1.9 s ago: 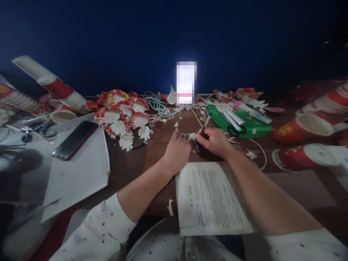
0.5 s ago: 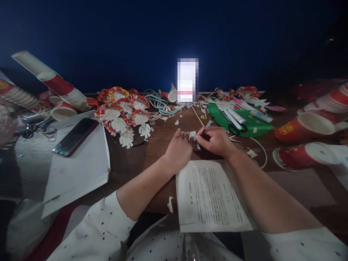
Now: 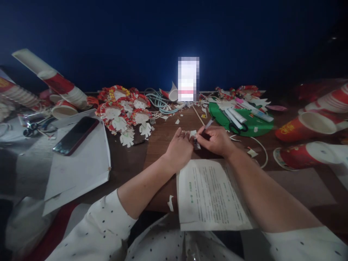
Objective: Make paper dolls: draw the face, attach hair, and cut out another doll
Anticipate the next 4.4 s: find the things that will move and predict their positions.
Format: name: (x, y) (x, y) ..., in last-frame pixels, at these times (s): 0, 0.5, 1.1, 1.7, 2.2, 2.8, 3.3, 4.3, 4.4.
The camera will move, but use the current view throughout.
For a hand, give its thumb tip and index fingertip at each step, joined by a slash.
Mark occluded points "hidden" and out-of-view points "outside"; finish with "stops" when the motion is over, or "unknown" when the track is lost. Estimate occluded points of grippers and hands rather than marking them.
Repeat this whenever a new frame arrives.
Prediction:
black and white pen: (207, 127) (207, 126) (206, 129) (213, 143) (216, 153) (218, 154) (219, 152) (215, 153) (215, 153)
right hand: (197, 136)/(197, 139) (196, 135)/(197, 139) (196, 138)/(196, 141) (200, 145)/(199, 147) (202, 149)/(199, 148) stops

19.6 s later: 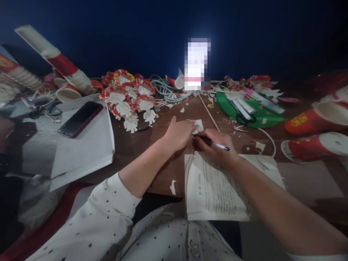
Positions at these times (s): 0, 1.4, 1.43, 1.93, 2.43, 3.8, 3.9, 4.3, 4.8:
black and white pen: (213, 144) (209, 141) (209, 141) (208, 142) (223, 140) (210, 141) (211, 141) (211, 141) (215, 139)
left hand: (193, 130)/(199, 129) (192, 131)/(199, 129) (192, 131)/(199, 129) (191, 131)/(200, 129) (189, 130)/(200, 126) (185, 132)/(193, 129) (188, 137)/(194, 133) (193, 144)/(195, 137) (192, 144)/(195, 139)
right hand: (198, 139)/(196, 138) (195, 139)/(190, 134) (195, 139)/(190, 134) (195, 139)/(190, 135) (203, 134)/(201, 134) (200, 135)/(196, 126) unknown

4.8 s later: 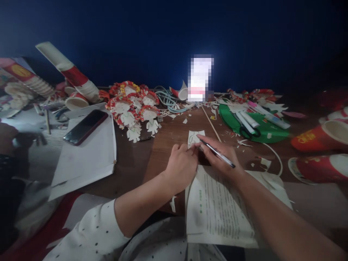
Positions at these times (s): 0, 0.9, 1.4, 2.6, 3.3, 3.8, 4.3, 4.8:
black and white pen: (218, 154) (213, 147) (213, 147) (213, 145) (212, 146) (214, 146) (226, 144) (229, 144)
right hand: (203, 146)/(197, 136) (197, 145)/(196, 146) (196, 145)/(196, 146) (198, 143)/(199, 142) (198, 142)/(198, 141) (199, 143)/(200, 142) (208, 137)/(209, 135) (212, 136)/(213, 133)

